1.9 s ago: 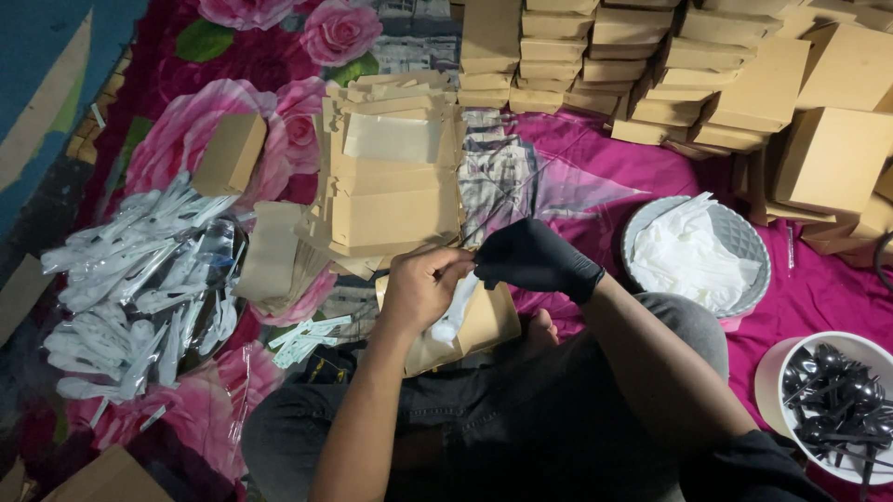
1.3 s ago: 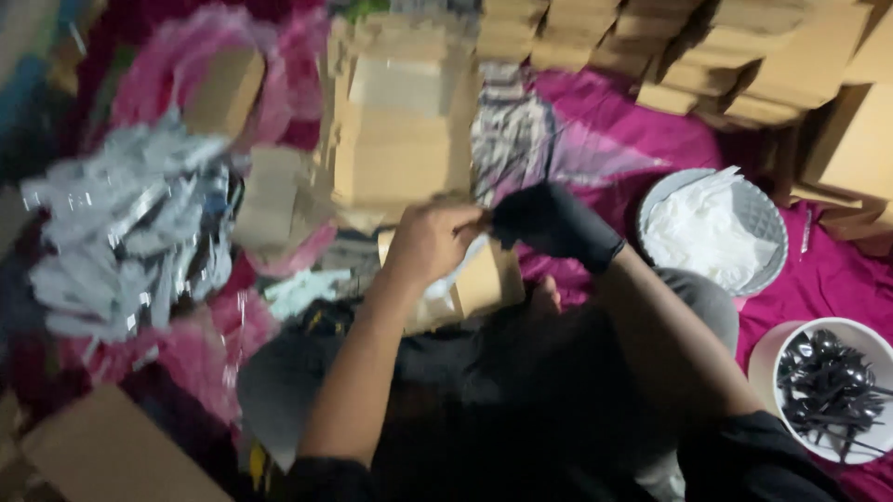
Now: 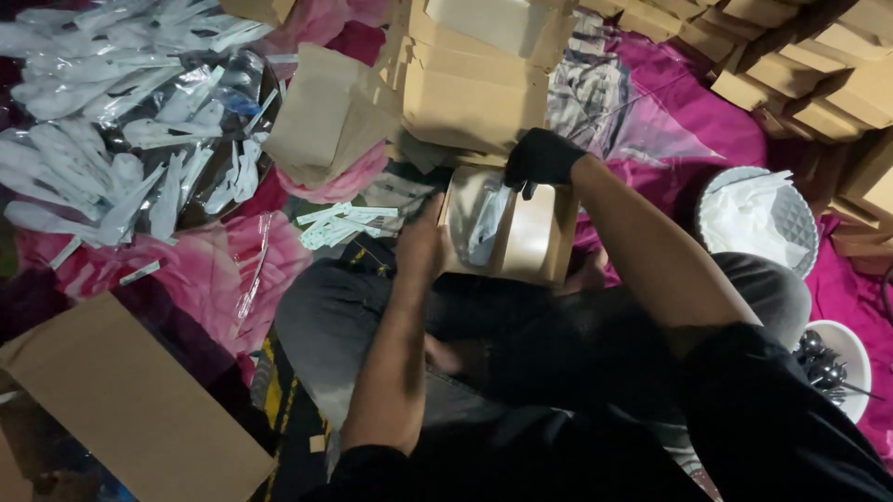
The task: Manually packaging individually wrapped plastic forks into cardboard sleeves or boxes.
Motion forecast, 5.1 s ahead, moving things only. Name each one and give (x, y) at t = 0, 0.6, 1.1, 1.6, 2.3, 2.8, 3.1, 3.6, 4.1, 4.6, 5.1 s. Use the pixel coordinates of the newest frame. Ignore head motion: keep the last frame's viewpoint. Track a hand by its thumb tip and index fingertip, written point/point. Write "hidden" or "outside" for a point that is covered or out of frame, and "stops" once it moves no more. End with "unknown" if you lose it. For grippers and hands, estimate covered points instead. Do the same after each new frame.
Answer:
brown folded cardboard food box: (508, 227) (506, 229) (505, 232) (508, 232) (506, 224) (502, 223) (498, 222) (502, 236) (499, 256) (495, 246) (489, 237)
left hand: (443, 226)/(441, 198) (466, 241)/(456, 227) (473, 254)/(452, 229) (480, 262)/(453, 233) (477, 258)/(454, 233) (448, 238)/(423, 210) (433, 244)/(418, 224) (423, 223)/(419, 215) (435, 302)/(462, 264) (441, 296)/(456, 268) (448, 287)/(446, 262)
right hand: (503, 180)/(506, 183) (512, 183)/(513, 181) (505, 176)/(507, 177) (489, 186)/(504, 186) (562, 158)/(566, 150) (544, 192)/(549, 166) (541, 197)/(542, 176) (571, 211)/(560, 187) (571, 264)/(554, 259) (586, 251)/(552, 236) (573, 239)/(540, 221)

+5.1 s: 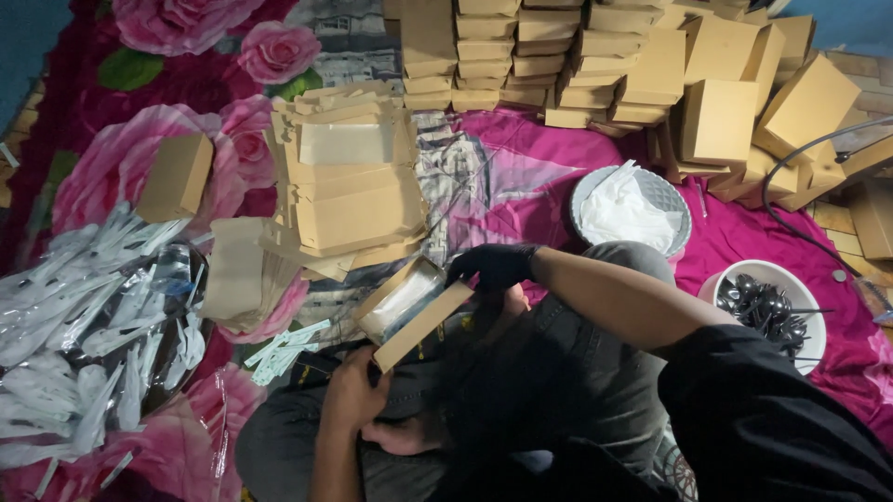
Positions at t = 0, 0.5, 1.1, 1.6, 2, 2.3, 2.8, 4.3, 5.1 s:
left hand: (388, 371)/(382, 349) (385, 363)/(370, 339) (379, 353)/(359, 336) (375, 348)/(351, 329) (373, 313)/(342, 313) (376, 323)/(353, 320) (375, 322)/(354, 313) (381, 335)/(371, 321) (386, 337)/(375, 322)
right hand: (481, 286)/(447, 282) (459, 290)/(452, 274) (448, 290)/(450, 269) (445, 289)/(438, 260) (433, 275)/(424, 243) (433, 277)/(424, 257) (437, 280)/(427, 264) (440, 292)/(432, 269) (440, 291)/(434, 269)

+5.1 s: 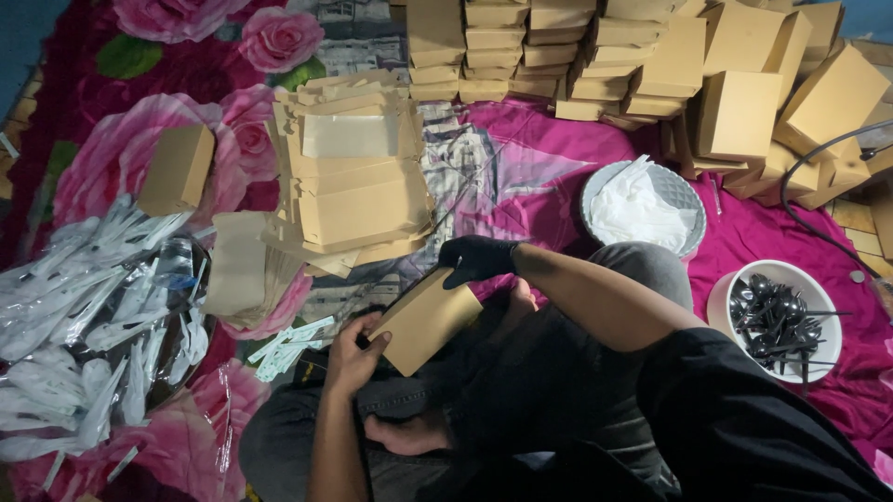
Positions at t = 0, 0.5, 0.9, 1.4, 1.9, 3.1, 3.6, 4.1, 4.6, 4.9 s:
brown folded cardboard food box: (424, 319) (445, 332) (479, 399) (485, 410) (487, 413) (496, 420) stops
left hand: (390, 333)/(380, 317) (406, 358)/(404, 333) (448, 349)/(451, 324) (470, 358)/(465, 336) (481, 363)/(480, 346) (486, 368)/(500, 360) (491, 374)/(506, 367) (485, 372)/(500, 366) (493, 373)/(500, 369) (493, 371)/(500, 368)
right hand: (445, 286)/(439, 263) (458, 292)/(444, 268) (479, 365)/(450, 340) (504, 379)/(475, 339) (514, 387)/(482, 343) (525, 390)/(498, 356) (530, 396)/(505, 367) (537, 405)/(510, 374) (532, 393)/(502, 361) (530, 383)/(499, 350)

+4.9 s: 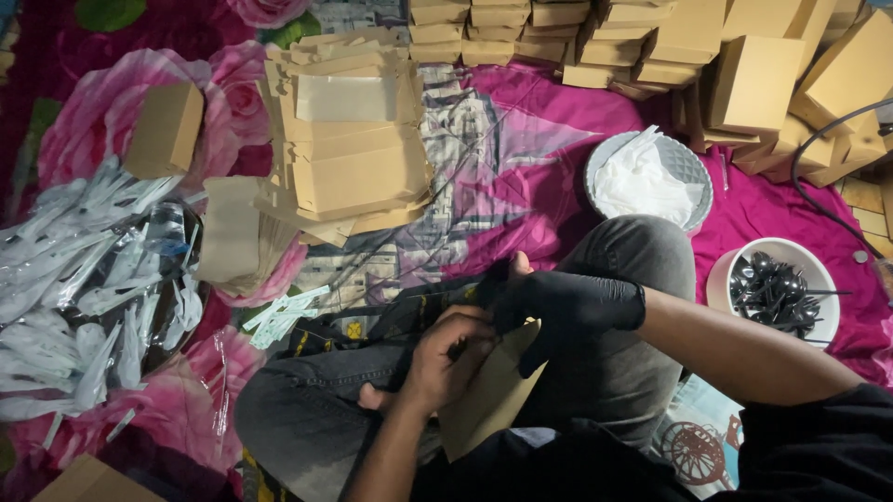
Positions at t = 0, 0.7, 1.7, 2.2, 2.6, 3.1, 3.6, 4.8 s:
brown folded cardboard food box: (490, 388) (489, 389) (492, 387) (491, 384) (493, 376) (460, 322) (435, 292) (437, 297)
left hand: (487, 341)/(493, 339) (490, 346)/(498, 340) (487, 340)/(497, 333) (475, 343)/(473, 325) (450, 394)/(458, 336) (432, 319)/(424, 294) (375, 276)/(388, 271) (380, 280)/(394, 279)
right hand: (524, 353)/(494, 321) (557, 326)/(531, 300) (512, 354)/(476, 306) (506, 351)/(469, 301) (486, 332)/(461, 307) (449, 252)/(433, 254) (445, 231)/(435, 226) (441, 243)/(436, 235)

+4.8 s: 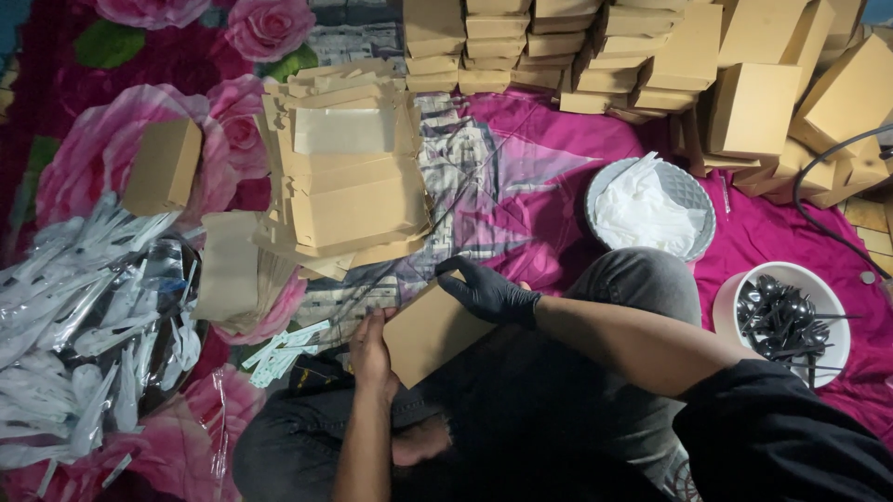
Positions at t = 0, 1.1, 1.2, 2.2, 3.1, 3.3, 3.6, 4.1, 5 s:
right hand: (439, 276)/(435, 267) (434, 283)/(429, 265) (435, 293)/(432, 272) (436, 297)/(432, 272) stops

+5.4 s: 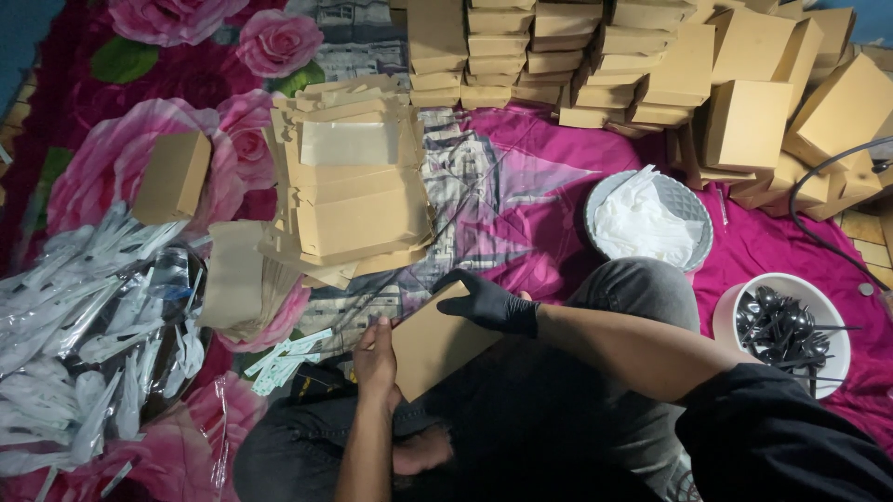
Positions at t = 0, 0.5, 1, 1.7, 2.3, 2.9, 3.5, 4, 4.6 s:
brown folded cardboard food box: (442, 342) (442, 342) (441, 343) (438, 342) (390, 272) (419, 62) (430, 18) (420, 15) (420, 15)
left hand: (385, 318)/(396, 324) (384, 319)/(398, 324) (382, 320)/(396, 327) (382, 316)/(391, 326) (333, 313)/(331, 308) (440, 344)/(433, 332) stops
right hand: (437, 312)/(437, 288) (438, 308)/(437, 287) (439, 308)/(437, 288) (438, 311)/(441, 286) (455, 268)/(441, 250) (453, 94)/(440, 100) (468, 51)/(467, 58) (409, 110)/(417, 113) (339, 182)/(345, 155)

